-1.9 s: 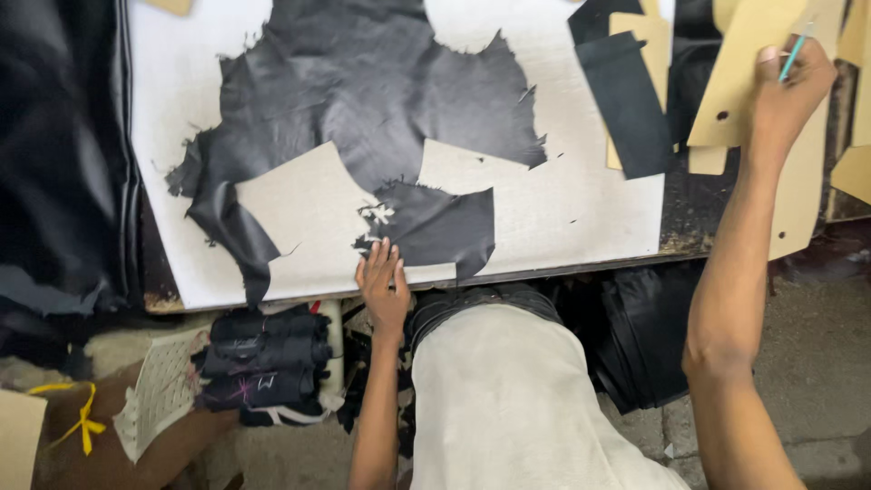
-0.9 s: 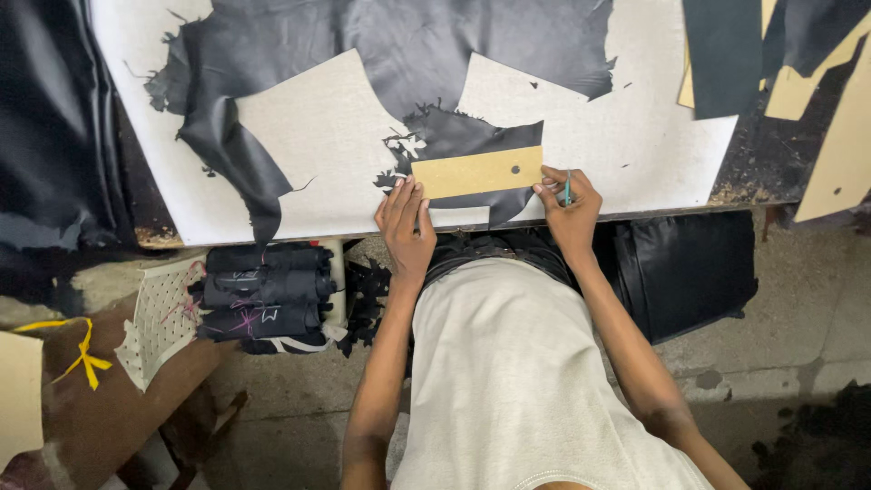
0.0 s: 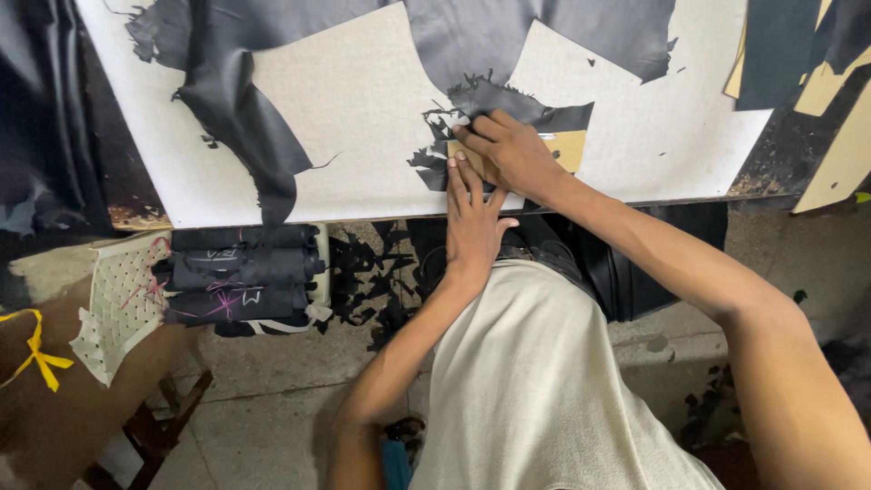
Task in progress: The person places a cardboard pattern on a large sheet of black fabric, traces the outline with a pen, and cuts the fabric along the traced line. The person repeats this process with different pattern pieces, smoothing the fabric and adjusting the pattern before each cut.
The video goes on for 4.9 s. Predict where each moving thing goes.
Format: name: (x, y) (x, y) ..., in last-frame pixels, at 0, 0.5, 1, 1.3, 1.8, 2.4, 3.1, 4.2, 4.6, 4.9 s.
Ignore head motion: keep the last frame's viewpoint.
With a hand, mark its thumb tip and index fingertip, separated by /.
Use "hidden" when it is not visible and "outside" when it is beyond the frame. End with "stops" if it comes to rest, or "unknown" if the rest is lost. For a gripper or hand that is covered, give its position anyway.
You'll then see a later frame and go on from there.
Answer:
teal craft knife: (542, 137) (643, 154) (530, 176) (512, 150) (514, 180) (633, 167) (628, 161) (688, 178) (574, 133) (628, 148)
small rectangular cardboard pattern: (517, 155) (491, 161) (554, 156) (560, 138) (567, 131) (533, 142) (542, 147) (518, 141) (481, 142) (482, 145)
left hand: (516, 219)/(500, 163) (498, 212)/(512, 159) (519, 153)/(582, 150) (533, 129)/(590, 127) (563, 117)/(593, 118) (494, 177)/(506, 159) (491, 180)/(509, 163) (481, 156)/(517, 124) (521, 159)/(548, 125) (523, 160)/(545, 112)
right hand: (472, 157)/(454, 127) (624, 160)/(612, 137) (531, 190)/(530, 167) (513, 156)/(515, 138) (515, 193)/(519, 168) (599, 153)/(610, 147) (608, 160)/(623, 146) (626, 164)/(612, 144) (571, 131)/(577, 109) (572, 168)/(577, 143)

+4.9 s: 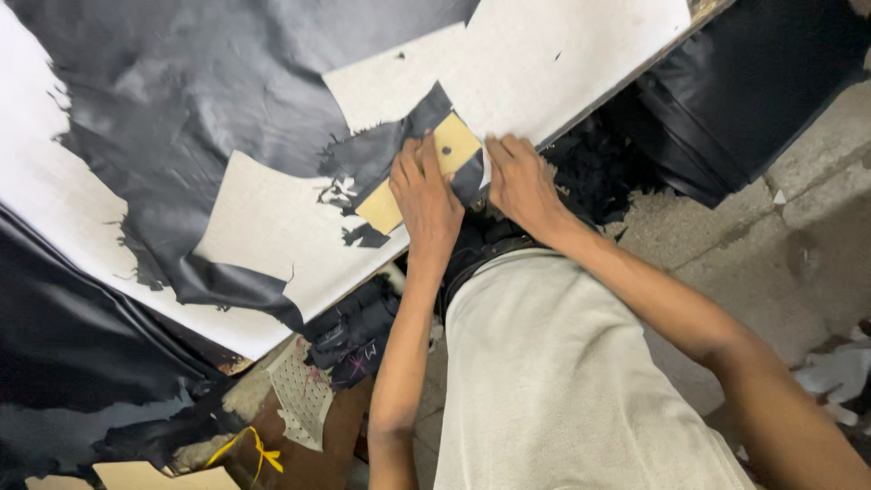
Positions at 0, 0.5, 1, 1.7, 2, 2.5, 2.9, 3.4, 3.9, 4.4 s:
teal craft knife: (541, 101) (663, 56) (674, 63) (644, 46) (546, 70) (557, 142) (529, 46) (546, 15) (593, 86) (590, 101)
small rectangular cardboard pattern: (418, 174) (479, 196) outside outside stops
large black leather piece: (204, 102) (204, 102) (204, 102) (204, 102) (204, 102) (204, 102) (209, 65) (302, 105) (364, 129) (361, 156)
left hand: (449, 175)/(432, 130) (507, 188)/(500, 162) outside (439, 165)/(428, 162) (540, 224)/(534, 213) (424, 275)/(428, 267) (234, 326)/(198, 342) (240, 338)/(225, 329) (272, 332)/(254, 324) (304, 221)/(257, 205)
right hand: (495, 157)/(485, 131) (657, 60)/(659, 42) (677, 69)/(667, 56) (639, 51)/(631, 37) (558, 73)/(548, 59) (568, 152)/(568, 143) (526, 61)/(544, 50) (511, 45)/(532, 56) (559, 94)/(580, 105) (583, 78)/(593, 91)

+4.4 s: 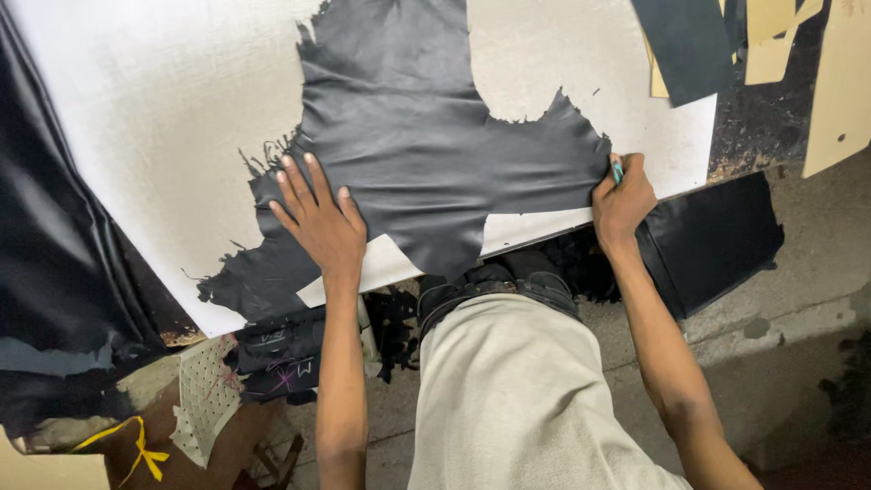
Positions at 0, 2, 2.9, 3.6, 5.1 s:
teal craft knife: (616, 171) (740, 247) (620, 258) (693, 83) hidden
large black leather piece: (408, 150) (424, 146) (424, 146) (447, 144) (386, 170)
long curved cardboard collar pattern: (840, 82) (599, 96) (445, 191) outside outside
left hand: (342, 185)/(306, 155) (324, 233)/(294, 208) (332, 238)/(303, 218) (327, 192)/(302, 199) (291, 269)/(296, 253)
right hand: (616, 152)/(620, 165) (771, 166)/(764, 178) (613, 230)/(619, 210) (664, 85)/(691, 70) (503, 210)/(492, 214)

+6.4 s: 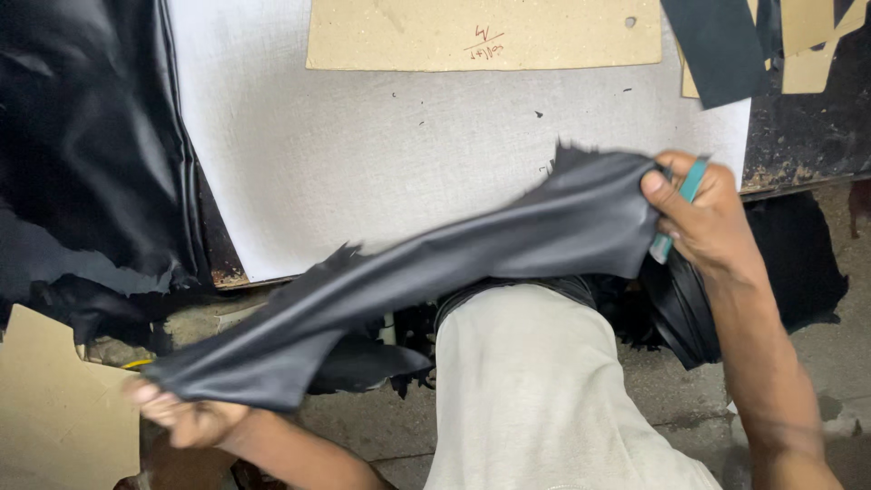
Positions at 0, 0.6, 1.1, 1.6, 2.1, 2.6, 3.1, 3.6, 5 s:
teal craft knife: (683, 201) (634, 139) (659, 165) (670, 177) (690, 118) (730, 16) outside outside (683, 140)
large black leather piece: (435, 265) (433, 168) (441, 181) (467, 177) (477, 130) (455, 148) (479, 143) (442, 147) (412, 154)
long curved cardboard collar pattern: (483, 30) (483, 30) (483, 30) (483, 30) (483, 30) (498, 41) (637, 9) outside (518, 163)
left hand: (197, 371)/(186, 389) (302, 222)/(290, 205) (312, 253)/(293, 234) (387, 142)/(381, 143) (444, 129)/(407, 108) (664, 166)/(667, 110) (384, 204)/(353, 185) (312, 267)/(291, 265) (328, 326)/(327, 327)
right hand: (644, 175)/(635, 191) (598, 133)/(608, 138) (622, 163)/(629, 163) (646, 157)/(645, 164) (670, 105)/(671, 125) (711, 4)/outside (668, 35)/outside outside (640, 145)/(649, 147)

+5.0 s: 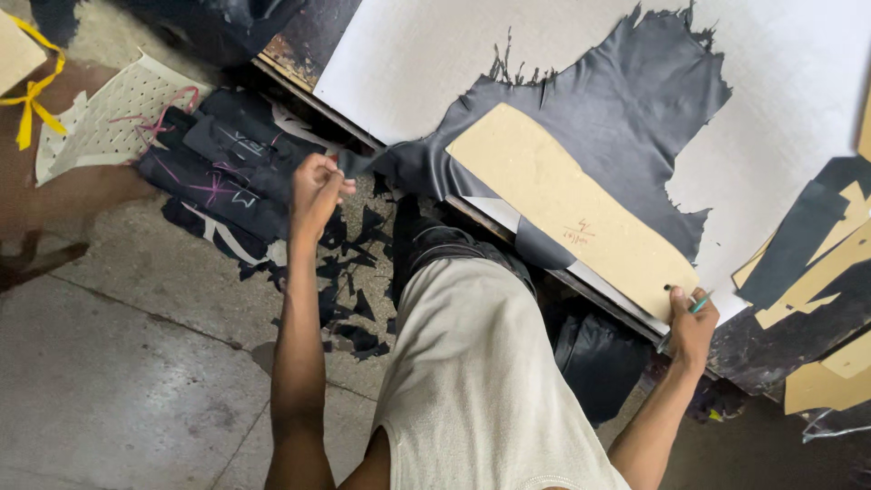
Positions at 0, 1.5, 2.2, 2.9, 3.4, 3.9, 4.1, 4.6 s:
teal craft knife: (698, 305) (680, 307) (682, 300) (693, 280) (545, 120) (542, 120) (538, 121) (697, 299)
large black leather piece: (599, 143) (637, 146) (626, 145) (631, 147) (634, 141) (628, 142) (630, 146) (641, 147)
long curved cardboard collar pattern: (572, 211) (584, 200) (567, 191) (603, 202) (592, 207) (598, 208) (597, 211) (605, 198)
left hand: (338, 170)/(337, 170) (441, 127)/(442, 121) (485, 144)/(496, 125) (499, 108)/(492, 80) (496, 78)/(490, 87) (490, 68)/(486, 77) (489, 80)/(490, 76) (491, 126)/(508, 103)
right hand: (675, 285)/(672, 290) (654, 295)/(679, 283) (665, 282)/(685, 278) (682, 280)/(694, 265) (521, 126)/(550, 81) (512, 120)/(543, 76) (510, 130)/(539, 87) (666, 288)/(690, 277)

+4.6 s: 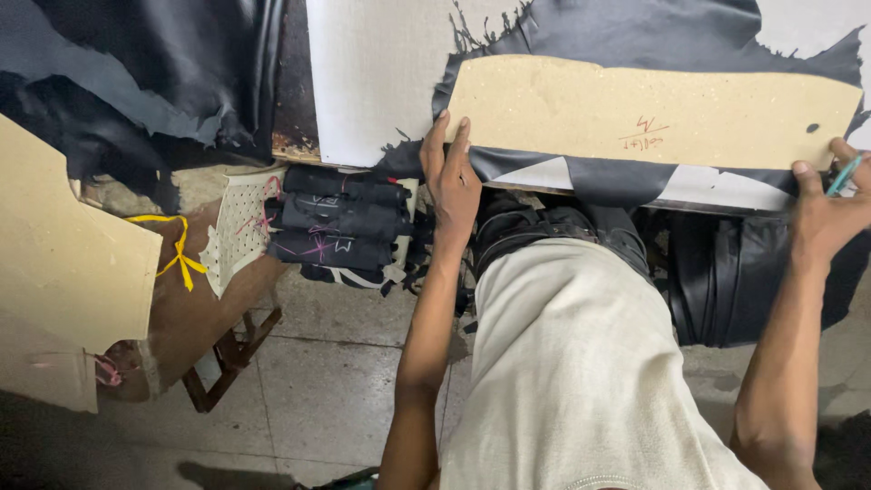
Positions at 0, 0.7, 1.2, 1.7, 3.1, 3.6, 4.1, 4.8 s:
teal craft knife: (844, 176) (838, 191) (830, 204) (816, 272) (829, 193) (837, 147) (805, 119) (801, 173)
long curved cardboard collar pattern: (651, 114) (663, 117) (661, 127) (656, 137) (659, 132) (668, 134) (627, 134) (640, 143)
left hand: (465, 145)/(467, 119) (474, 148)/(470, 124) (480, 151)/(473, 132) (498, 163)/(476, 150) (499, 159)/(476, 141) (759, 170)/(780, 128) (729, 177)/(795, 128) (748, 184)/(780, 129)
right hand: (791, 177)/(823, 150) (794, 191)/(821, 167) (785, 187)/(815, 168) (787, 237)/(803, 230) (802, 177)/(817, 172) (835, 158)/(859, 131) (808, 137)/(816, 118) (815, 191)/(812, 181)

